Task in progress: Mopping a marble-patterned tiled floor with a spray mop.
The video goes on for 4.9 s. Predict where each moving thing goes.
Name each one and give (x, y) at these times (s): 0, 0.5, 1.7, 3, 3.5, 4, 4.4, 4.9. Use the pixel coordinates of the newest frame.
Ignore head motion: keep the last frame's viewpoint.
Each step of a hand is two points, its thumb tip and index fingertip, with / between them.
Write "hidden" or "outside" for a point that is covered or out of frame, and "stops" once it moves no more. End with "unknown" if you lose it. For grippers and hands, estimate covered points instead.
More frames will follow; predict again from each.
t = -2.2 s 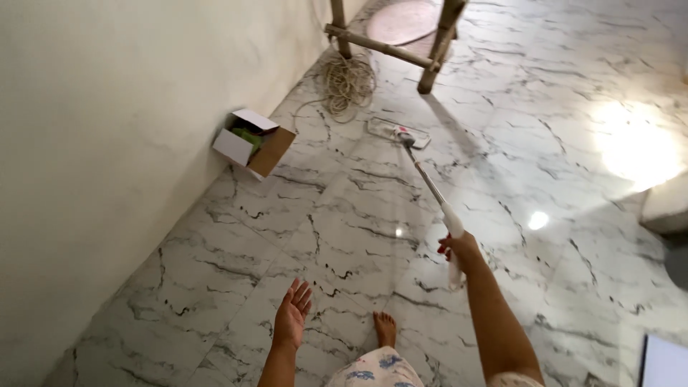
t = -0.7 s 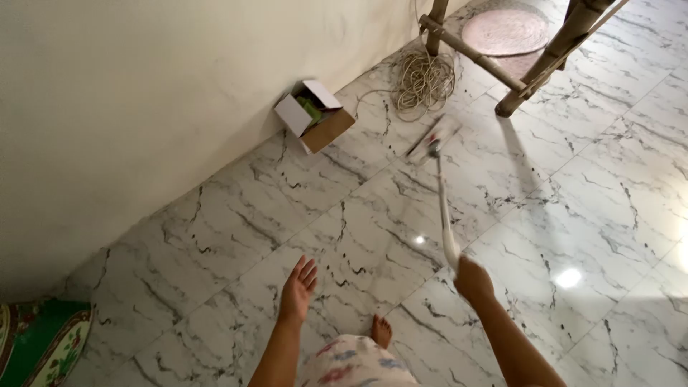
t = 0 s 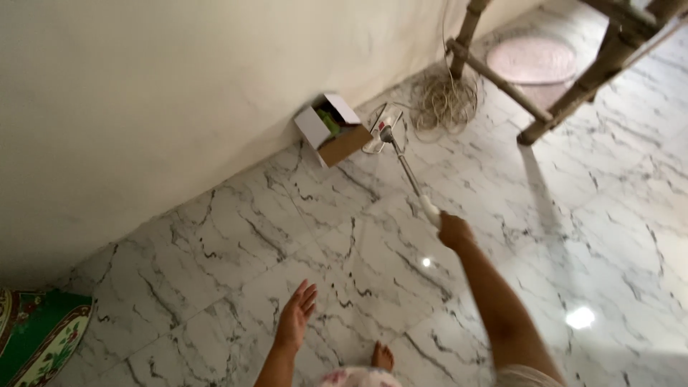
white spray mop with metal pole: (409, 172) (359, 214) (293, 238) (291, 278) outside (362, 343) (423, 255) outside
left hand: (299, 286)/(307, 275) (234, 290)/(247, 276) (179, 343)/(197, 320) (184, 313)/(204, 294) (253, 334)/(274, 314) (269, 339)/(288, 323) (269, 305)/(287, 290) (329, 328)/(345, 312)
right hand: (442, 230)/(441, 214) (370, 282)/(377, 265) (341, 294)/(341, 276) (295, 363)/(309, 350) outside outside (381, 296)/(388, 297) outside

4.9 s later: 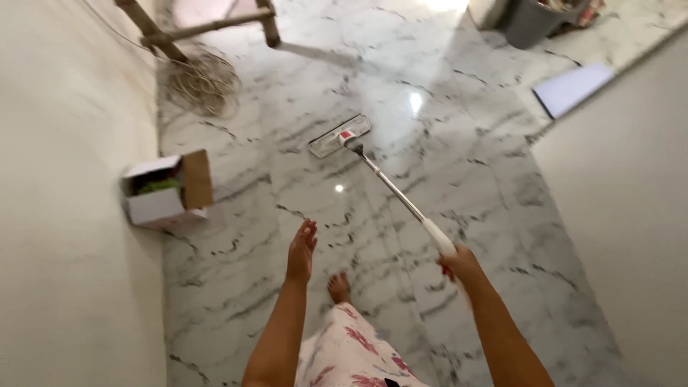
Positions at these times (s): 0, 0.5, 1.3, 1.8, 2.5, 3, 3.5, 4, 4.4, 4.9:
white spray mop with metal pole: (398, 193) (462, 229) (436, 125) (516, 232) (492, 117) (531, 133) (517, 157) (517, 70) (512, 97) (507, 168)
left hand: (306, 231)/(308, 220) (370, 223)/(371, 213) (369, 177)/(370, 168) (401, 193)/(402, 184) (419, 191)/(418, 186) (419, 194)/(420, 189) (422, 181)/(420, 175) (442, 176)/(435, 171) (428, 193)/(424, 186) (434, 214)/(442, 203)
right hand: (436, 260)/(439, 253) (506, 315)/(509, 311) (456, 181)/(459, 176) (565, 325)/(567, 316) (471, 169)/(478, 168) (549, 192)/(551, 195) (533, 225)/(537, 223) (514, 117)/(518, 120) (515, 152)/(516, 150) (526, 231)/(527, 233)

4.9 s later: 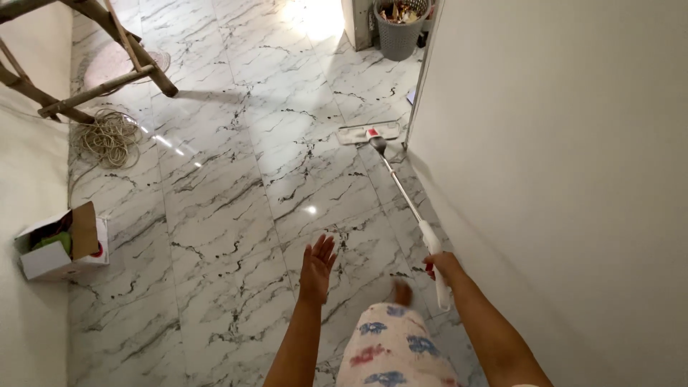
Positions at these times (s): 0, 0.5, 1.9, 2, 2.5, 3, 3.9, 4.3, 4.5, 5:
white spray mop with metal pole: (404, 195) (410, 197) (420, 247) (401, 234) (340, 184) (309, 216) (372, 243) (354, 234) (317, 194) (355, 192)
left hand: (308, 244)/(324, 232) (313, 312)/(320, 297) (315, 274)/(322, 260) (300, 282)/(307, 268) (255, 380)/(261, 361) (259, 331)/(265, 315) (266, 321)/(272, 307) (289, 310)/(292, 296) (283, 315)/(284, 302) (285, 309)/(286, 297)
right hand: (422, 255)/(424, 256) (426, 252)/(428, 245) (483, 320)/(492, 303) (458, 299)/(463, 284) (379, 232)/(381, 227) (353, 251)/(356, 245) (448, 302)/(443, 285) (411, 297)/(410, 285) (351, 239)/(355, 234) (393, 231)/(399, 230)

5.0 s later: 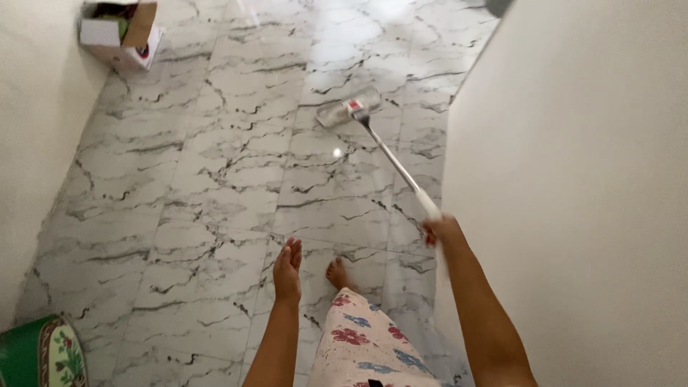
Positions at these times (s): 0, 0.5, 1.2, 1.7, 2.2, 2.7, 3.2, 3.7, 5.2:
white spray mop with metal pole: (399, 167) (401, 149) (446, 242) (426, 182) (418, 199) (435, 274) (371, 216) (316, 216) (301, 209)
left hand: (285, 247)/(291, 236) (301, 253)/(308, 240) (307, 241)/(314, 230) (296, 274)/(301, 260) (280, 276)/(286, 264) (317, 260)/(322, 247) (216, 319)/(223, 303) (184, 297)/(193, 282) (154, 251)/(166, 242)
right hand: (420, 221)/(425, 223) (396, 199)/(403, 201) (470, 336)/(470, 324) (426, 242)/(431, 237) (425, 267)/(427, 270) (485, 385)/(480, 368) (397, 276)/(399, 261) (342, 278)/(348, 263) (354, 250)/(354, 235)

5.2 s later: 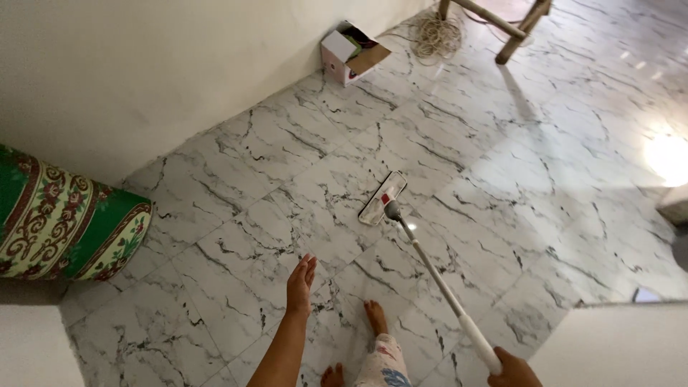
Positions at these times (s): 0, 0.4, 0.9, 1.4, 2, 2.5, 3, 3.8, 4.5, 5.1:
white spray mop with metal pole: (437, 276) (411, 176) (386, 134) (354, 118) (296, 87) (316, 132) (275, 127) (283, 120) (299, 121) (345, 188)
left hand: (302, 260)/(308, 251) (300, 249)/(304, 241) (305, 231)/(307, 227) (291, 222)/(295, 220) (284, 239)/(284, 240) (271, 204)/(272, 202) (249, 211)/(251, 209) (239, 215)/(238, 214) (246, 209)/(249, 206) (266, 236)/(271, 225)
right hand: (489, 353)/(489, 334) (460, 233)/(456, 217) (407, 181)/(407, 175) (401, 150)/(398, 144) (318, 120)/(323, 115) (360, 163)/(361, 158) (316, 150)/(316, 150) (321, 136)/(324, 135) (318, 157)/(324, 159) (397, 232)/(402, 233)

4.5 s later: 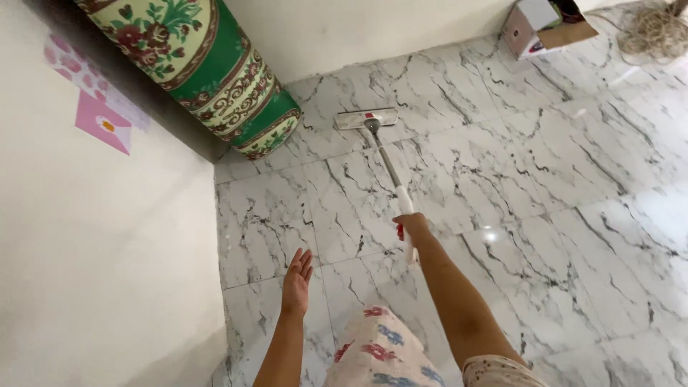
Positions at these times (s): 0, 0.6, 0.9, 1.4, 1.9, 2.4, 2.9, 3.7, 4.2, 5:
white spray mop with metal pole: (391, 170) (407, 278) (404, 271) (378, 156) (342, 75) (385, 122) (350, 125) (347, 100) (377, 96) (335, 91)
left hand: (297, 259)/(301, 246) (304, 301)/(314, 281) (276, 303)/(286, 284) (277, 241)/(285, 230) (297, 204)/(305, 204) (306, 143)/(310, 138) (278, 191)/(279, 185) (268, 188)/(272, 180) (288, 146)/(295, 143) (260, 183)/(266, 183)
right hand: (393, 219)/(398, 224) (442, 365)/(446, 364) (446, 354)/(448, 355) (411, 215)/(412, 217) (352, 117)/(359, 122) (409, 173)/(416, 177) (366, 162)/(374, 170) (366, 140)/(372, 144) (406, 137)/(408, 140) (366, 123)/(372, 124)

